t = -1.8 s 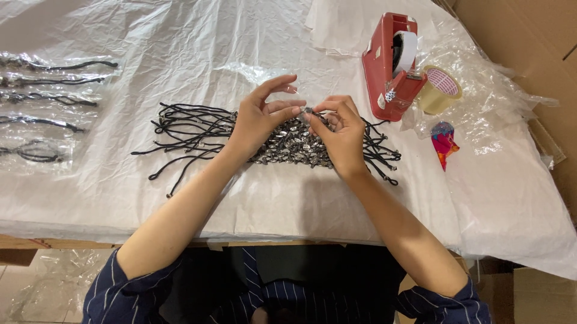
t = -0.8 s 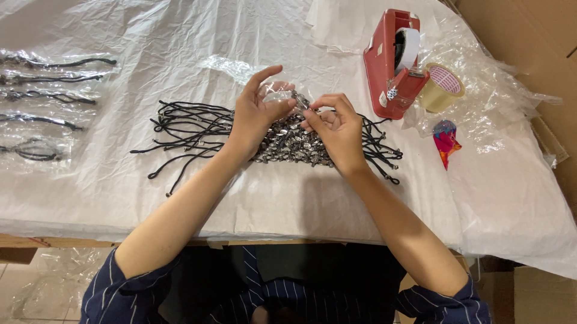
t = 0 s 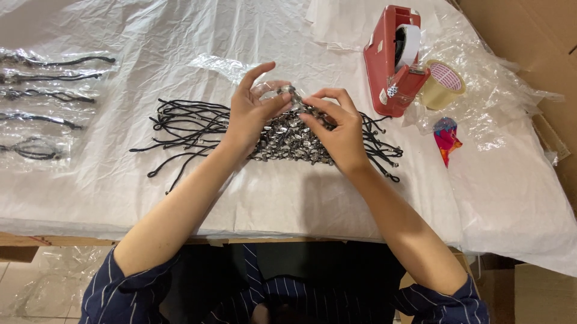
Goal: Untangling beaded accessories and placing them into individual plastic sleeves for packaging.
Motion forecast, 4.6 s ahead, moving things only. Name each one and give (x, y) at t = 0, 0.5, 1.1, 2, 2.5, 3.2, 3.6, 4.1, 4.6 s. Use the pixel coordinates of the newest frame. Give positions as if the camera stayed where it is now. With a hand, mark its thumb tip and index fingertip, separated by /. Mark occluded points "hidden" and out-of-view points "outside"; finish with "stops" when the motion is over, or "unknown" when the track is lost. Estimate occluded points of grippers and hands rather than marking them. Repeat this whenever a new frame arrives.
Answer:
clear plastic sleeve: (245, 76) (244, 75) (241, 78) (238, 82) (254, 75) (271, 73) (253, 74) (267, 76) (272, 75)
left hand: (288, 98)/(271, 64) (288, 97)/(275, 68) (290, 98)/(279, 73) (292, 101)/(280, 70) (296, 110)/(275, 60) (294, 100)/(275, 65) (287, 96)/(272, 72) (295, 103)/(281, 75) (299, 109)/(285, 74)
right hand: (302, 115)/(305, 98) (305, 111)/(306, 98) (304, 111)/(302, 101) (302, 117)/(295, 96) (309, 108)/(303, 89) (310, 107)/(307, 94) (303, 113)/(305, 102) (308, 110)/(322, 88) (309, 110)/(308, 100)

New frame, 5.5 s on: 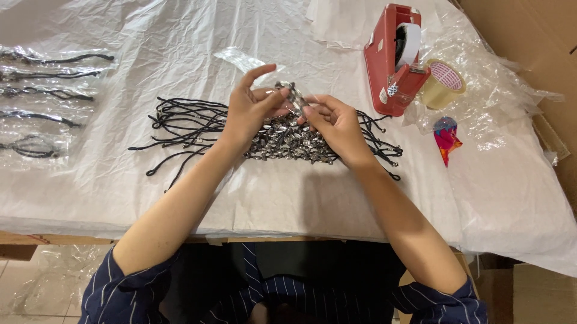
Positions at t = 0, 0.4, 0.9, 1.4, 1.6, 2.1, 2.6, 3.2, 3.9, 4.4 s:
clear plastic sleeve: (257, 72) (255, 71) (262, 74) (266, 76) (267, 76) (258, 73) (258, 74) (262, 71) (275, 78) (278, 76)
left hand: (288, 92)/(275, 67) (287, 90)/(272, 66) (293, 97)/(279, 68) (297, 100)/(285, 69) (298, 103)/(286, 70) (289, 93)/(276, 70) (293, 98)/(282, 72) (283, 85)/(270, 62) (289, 96)/(270, 60) (292, 100)/(274, 64)
right hand: (304, 109)/(301, 98) (313, 106)/(315, 100) (307, 110)/(306, 99) (306, 113)/(306, 116) (307, 111)/(308, 115) (303, 115)/(300, 113) (306, 112)/(307, 113) (313, 108)/(313, 106) (302, 116)/(297, 114) (302, 113)/(301, 109)

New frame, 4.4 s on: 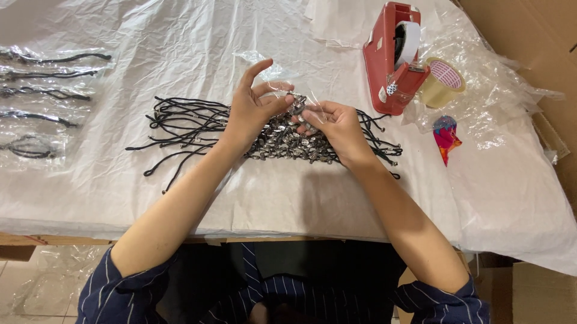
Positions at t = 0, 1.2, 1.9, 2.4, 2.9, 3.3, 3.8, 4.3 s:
beaded necklace with black cord: (298, 107) (299, 96) (303, 102) outside outside outside outside outside
clear plastic sleeve: (278, 76) (253, 68) (243, 86) (307, 20) outside outside (323, 30) outside
left hand: (292, 100)/(273, 63) (282, 100)/(279, 70) (300, 108)/(303, 98) outside outside outside outside outside
right hand: (302, 112)/(301, 109) (309, 104)/(315, 90) (306, 109)/(307, 95) outside outside outside outside outside

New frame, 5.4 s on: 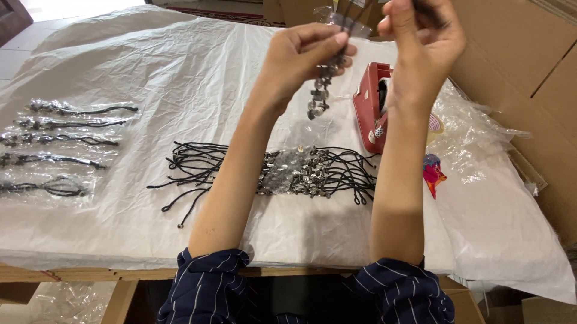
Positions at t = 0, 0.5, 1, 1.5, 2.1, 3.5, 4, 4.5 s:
beaded necklace with black cord: (328, 68) (356, 83) (363, 93) (363, 103) (361, 102) (354, 108) (344, 93) (329, 90)
clear plastic sleeve: (312, 112) (332, 124) (331, 135) (326, 141) (325, 142) (326, 141) (323, 125) (321, 114)
left hand: (345, 42)/(350, 39) (375, 53)/(383, 46) (385, 64)/(393, 49) (387, 83)/(397, 76) (385, 80)/(396, 69) (386, 74)/(390, 75) (368, 56)/(373, 50) (355, 30)/(361, 27)
right hand: outside outside/(438, 5) outside (411, 52)/(419, 21) (414, 38)/(424, 33) (400, 36)/(405, 33) (389, 11)/(406, 14) (392, 18)/outside

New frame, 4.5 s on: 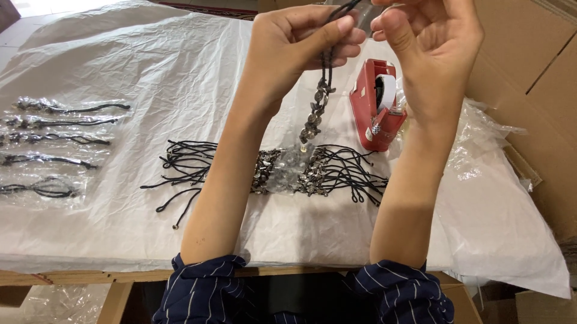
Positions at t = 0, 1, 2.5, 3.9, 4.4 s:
beaded necklace with black cord: (324, 85) (336, 111) (301, 99) (298, 95) (347, 127)
clear plastic sleeve: (316, 108) (326, 125) (304, 115) (295, 111) (349, 116)
left hand: (349, 23)/(355, 20) (374, 55)/(384, 49) (325, 11)/(332, 9) (321, 6)/(325, 12) (372, 40)/(383, 27)
right hand: (386, 11)/outside outside/(420, 8) (299, 96)/(309, 87) (338, 30)/(335, 14) outside/(391, 16)

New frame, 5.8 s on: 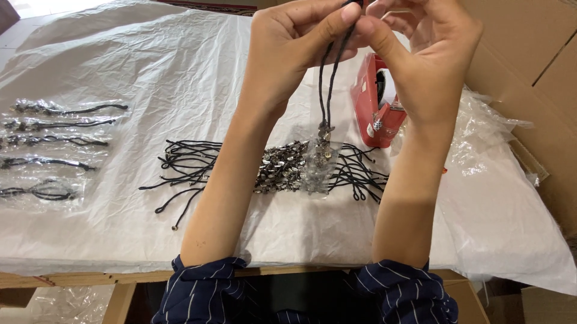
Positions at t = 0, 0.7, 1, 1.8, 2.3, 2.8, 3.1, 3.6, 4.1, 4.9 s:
beaded necklace with black cord: (325, 124) (321, 129) (319, 129) (325, 118) (322, 118) (323, 118) (314, 118) (335, 126) (319, 118) (324, 131)
left hand: (352, 13)/(361, 12) (359, 22)/(368, 12) (357, 18)/(365, 11) (340, 13)/outside (342, 11)/(338, 2) (342, 3)/outside outside (353, 4)/(355, 2) (347, 0)/outside (349, 6)/(354, 3)
right hand: (358, 15)/outside (352, 24)/(366, 17) (356, 20)/(362, 16) outside outside (348, 5)/outside outside outside/(390, 1) outside outside

